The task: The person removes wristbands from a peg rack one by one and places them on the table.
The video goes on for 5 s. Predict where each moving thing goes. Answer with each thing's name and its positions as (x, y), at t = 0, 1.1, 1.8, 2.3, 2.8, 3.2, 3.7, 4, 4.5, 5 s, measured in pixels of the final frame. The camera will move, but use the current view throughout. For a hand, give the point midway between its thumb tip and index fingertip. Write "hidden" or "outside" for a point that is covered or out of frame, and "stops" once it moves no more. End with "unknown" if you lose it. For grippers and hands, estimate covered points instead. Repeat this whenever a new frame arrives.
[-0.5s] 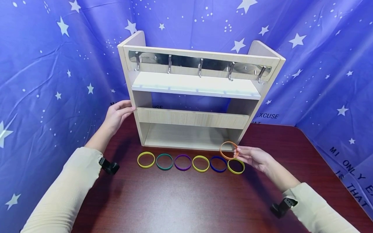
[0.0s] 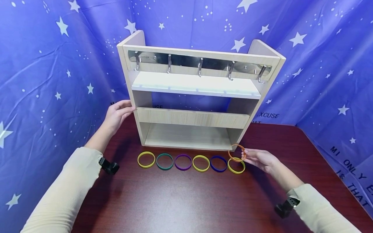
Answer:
orange wristband: (237, 153) (252, 159) (254, 163) (255, 164) stops
right hand: (247, 152) (262, 156) (264, 160) (264, 162) unknown

